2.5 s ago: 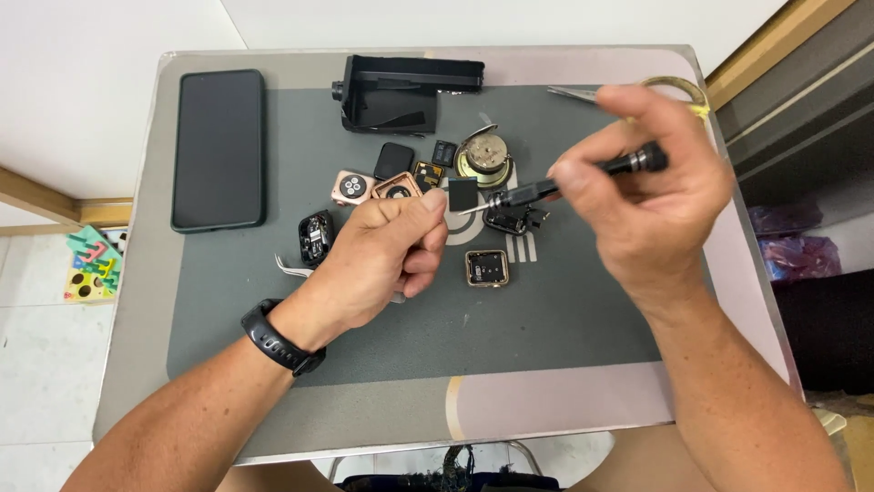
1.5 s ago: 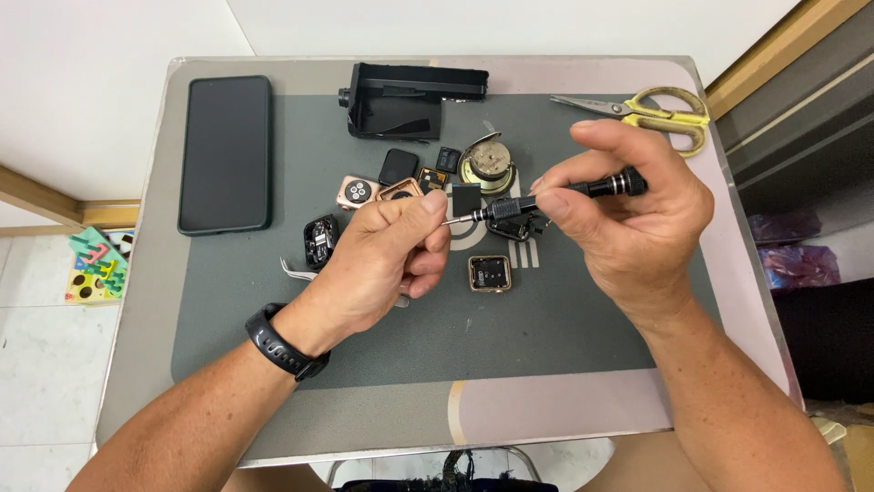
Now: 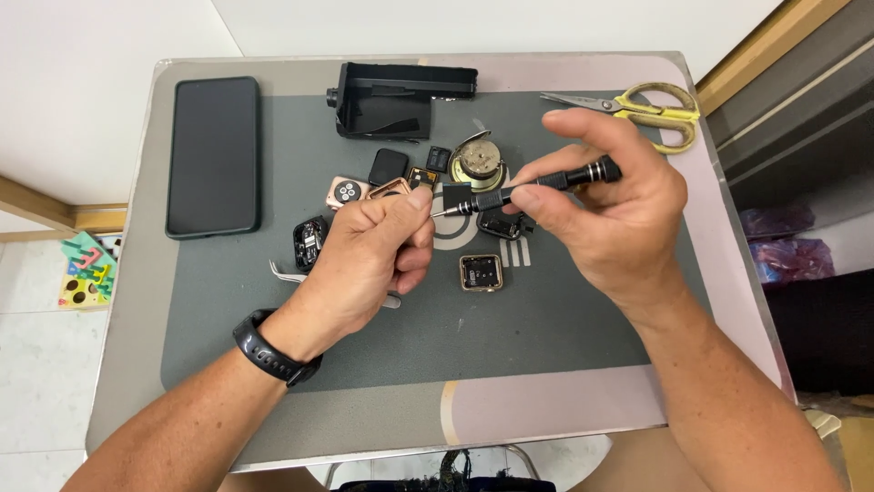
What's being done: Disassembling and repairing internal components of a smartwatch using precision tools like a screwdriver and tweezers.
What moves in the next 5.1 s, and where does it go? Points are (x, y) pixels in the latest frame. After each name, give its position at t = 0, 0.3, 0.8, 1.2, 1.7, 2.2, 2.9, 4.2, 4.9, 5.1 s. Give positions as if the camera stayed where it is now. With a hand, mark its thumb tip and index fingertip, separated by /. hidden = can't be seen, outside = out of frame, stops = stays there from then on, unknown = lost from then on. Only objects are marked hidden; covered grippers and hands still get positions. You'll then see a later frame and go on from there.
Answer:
black precision screwdriver: (526, 191) (535, 171) (565, 144) (583, 206) (553, 235) (537, 238) (529, 235) hidden (528, 189) (524, 188)
left hand: (425, 192)/(413, 249) (389, 170)/(393, 244) (431, 353)/(419, 357) (474, 337)/(462, 241) (476, 296)/(473, 256) (478, 298)/(472, 254) (477, 298)/(472, 256) (477, 296)/(475, 260) (475, 283)/(471, 228) (467, 258)/(465, 225)
right hand: (518, 186)/(550, 120) (543, 165)/(574, 107) (565, 135)/(597, 77) (558, 196)/(572, 129) (535, 210)/(523, 187) (523, 218)/(497, 192) (517, 217)/(487, 189) (496, 239)/(456, 231) (530, 166)/(533, 106) (529, 164)/(534, 103)

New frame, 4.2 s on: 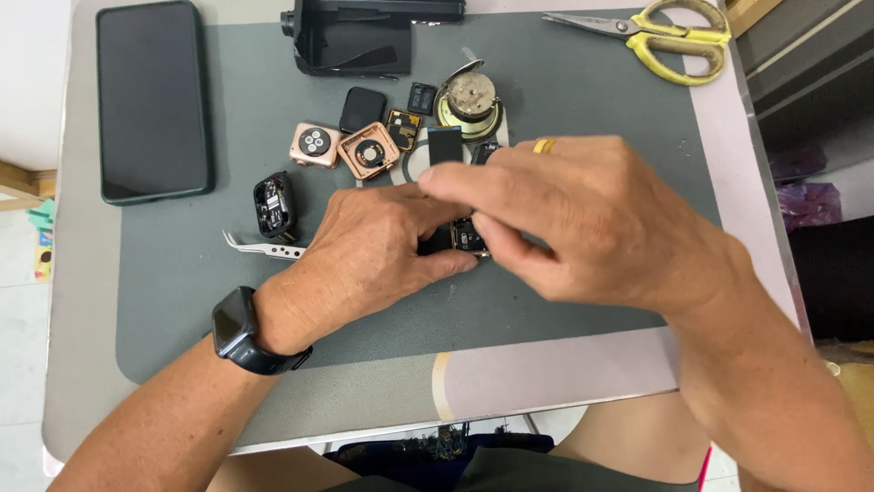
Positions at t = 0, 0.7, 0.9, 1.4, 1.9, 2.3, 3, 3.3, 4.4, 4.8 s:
black precision screwdriver: hidden (525, 128) (521, 128) (525, 124) (527, 122) (526, 122) (557, 133) (557, 132) (535, 144) (531, 131)
left hand: (468, 258)/(465, 217) (465, 243)/(459, 180) (455, 215)/(452, 176) (446, 196)/(444, 175) (440, 192)/(439, 178) (441, 189)/(436, 171) (442, 191)/(438, 166) (440, 191)/(438, 164) (431, 185)/(427, 173) (428, 181)/(423, 176)
right hand: (487, 191)/(437, 182) (528, 99)/(531, 18) (526, 97)/(533, 14) (533, 92)/(538, 12) (536, 91)/(542, 10) (537, 88)/(543, 5) (576, 89)/(608, 7) (572, 91)/(610, 9) (502, 143)/(555, 49) (504, 127)/(559, 11)

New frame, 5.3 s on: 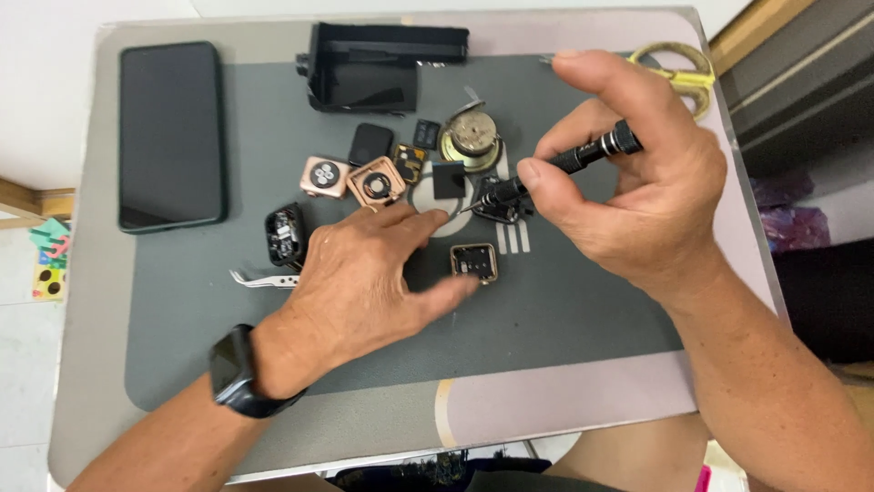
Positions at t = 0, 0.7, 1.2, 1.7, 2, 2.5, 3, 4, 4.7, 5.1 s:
black precision screwdriver: (549, 171) (532, 210) (525, 213) (520, 216) (516, 220) (509, 222) (521, 214) (527, 212) (529, 198) (539, 193)
left hand: (470, 281)/(440, 212) (464, 311)/(453, 223) (468, 294)/(458, 234) (466, 293)/(460, 237) (465, 292)/(458, 240) (466, 289)/(461, 239) (464, 293)/(455, 229) (451, 244)/(451, 230) (456, 239)/(457, 221) (458, 238)/(446, 222)
right hand: (525, 155)/(567, 67) (501, 198)/(485, 158) (492, 209)/(476, 166) (487, 208)/(473, 170) (471, 223)/(468, 179) (496, 217)/(456, 183) (481, 216)/(476, 167) (488, 203)/(510, 149) (492, 187)/(528, 109) (505, 179)/(553, 97)

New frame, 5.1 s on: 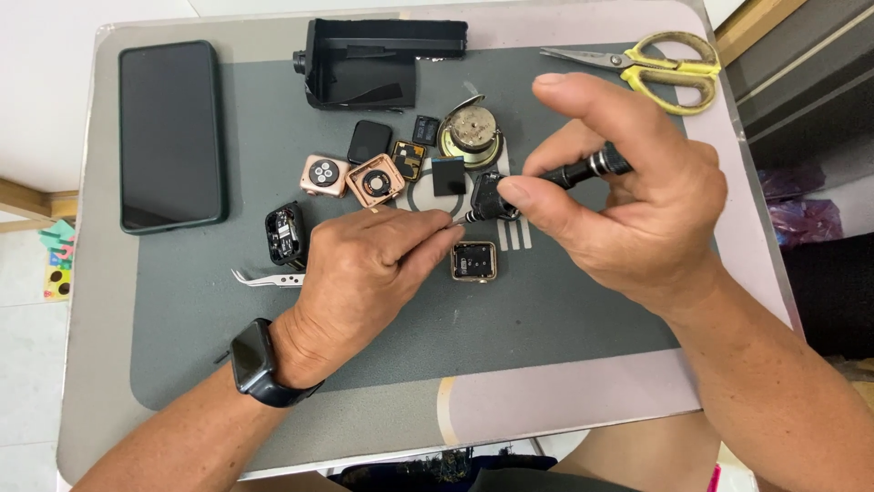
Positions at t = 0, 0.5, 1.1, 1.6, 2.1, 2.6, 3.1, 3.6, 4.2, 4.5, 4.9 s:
black precision screwdriver: (538, 187) (551, 195) (547, 213) (541, 214) (523, 210) (524, 194) (530, 190) (527, 192) (534, 196) (536, 202) (531, 206)
left hand: (458, 234)/(446, 218) (454, 230)/(447, 212) (457, 231)/(441, 227) (455, 229)/(441, 228) (451, 227)/(435, 224) (454, 226)/(433, 196) (444, 225)/(436, 211) (439, 223)/(434, 220) (457, 277)/(444, 217) (467, 298)/(457, 236) (468, 279)/(457, 247)
right hand: (504, 174)/(551, 90) (519, 181)/(580, 93) (512, 206)/(570, 125) (506, 204)/(549, 139) (485, 217)/(522, 131) (488, 191)/(535, 105) (495, 186)/(545, 98) (496, 190)/(545, 101) (498, 188)/(534, 117) (498, 206)/(490, 146) (493, 214)/(486, 153)

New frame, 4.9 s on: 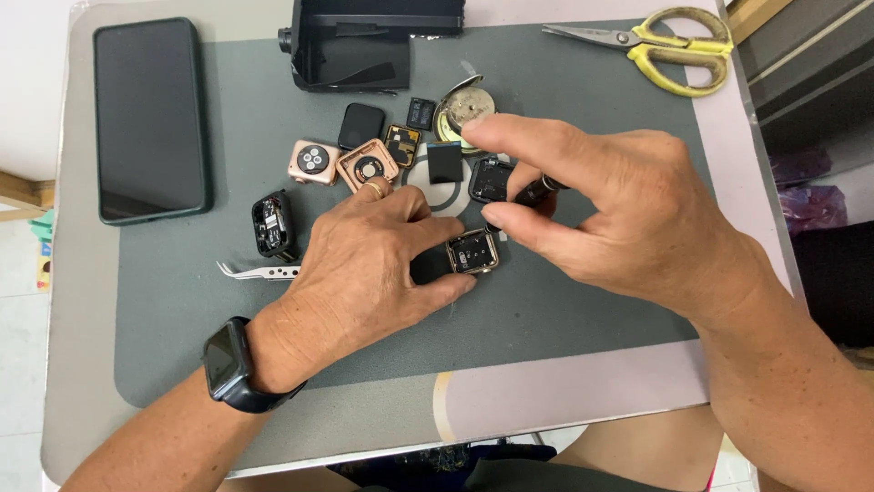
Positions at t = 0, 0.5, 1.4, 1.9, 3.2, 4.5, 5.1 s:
black precision screwdriver: (534, 193) (533, 187) (531, 190) (535, 190) (517, 211) (537, 193) (530, 206)
left hand: (467, 270)/(455, 236) (465, 249)/(459, 211) (470, 236)/(464, 219) (458, 225)/(454, 217) (439, 219)/(435, 240) (467, 285)/(454, 218) (469, 275)/(463, 226)
right hand: (494, 201)/(486, 135) (493, 186)/(510, 105) (483, 190)/(520, 104) (490, 183)/(529, 97) (487, 208)/(485, 161) (499, 183)/(490, 136) (500, 196)/(479, 156)

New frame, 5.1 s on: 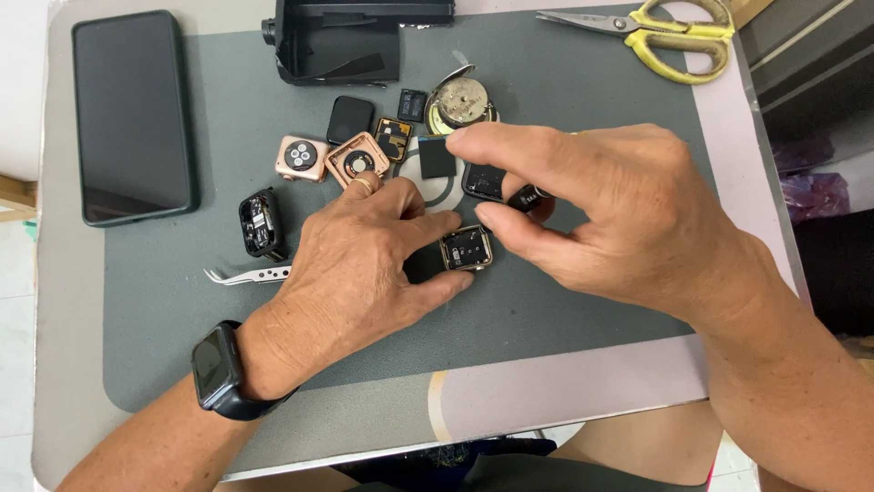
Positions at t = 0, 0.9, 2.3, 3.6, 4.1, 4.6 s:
black precision screwdriver: (523, 200) (516, 201) (526, 180) (530, 190) (508, 213) (530, 190)
left hand: (464, 271)/(457, 221) (463, 272)/(457, 224) (457, 231)/(452, 211) (435, 211)/(426, 224) (430, 211)/(424, 230) (439, 212)/(431, 204)
right hand: (492, 189)/(469, 148) (487, 189)/(461, 156) (481, 175)/(511, 93) (486, 183)/(526, 105) (477, 209)/(480, 158) (493, 181)/(523, 117)

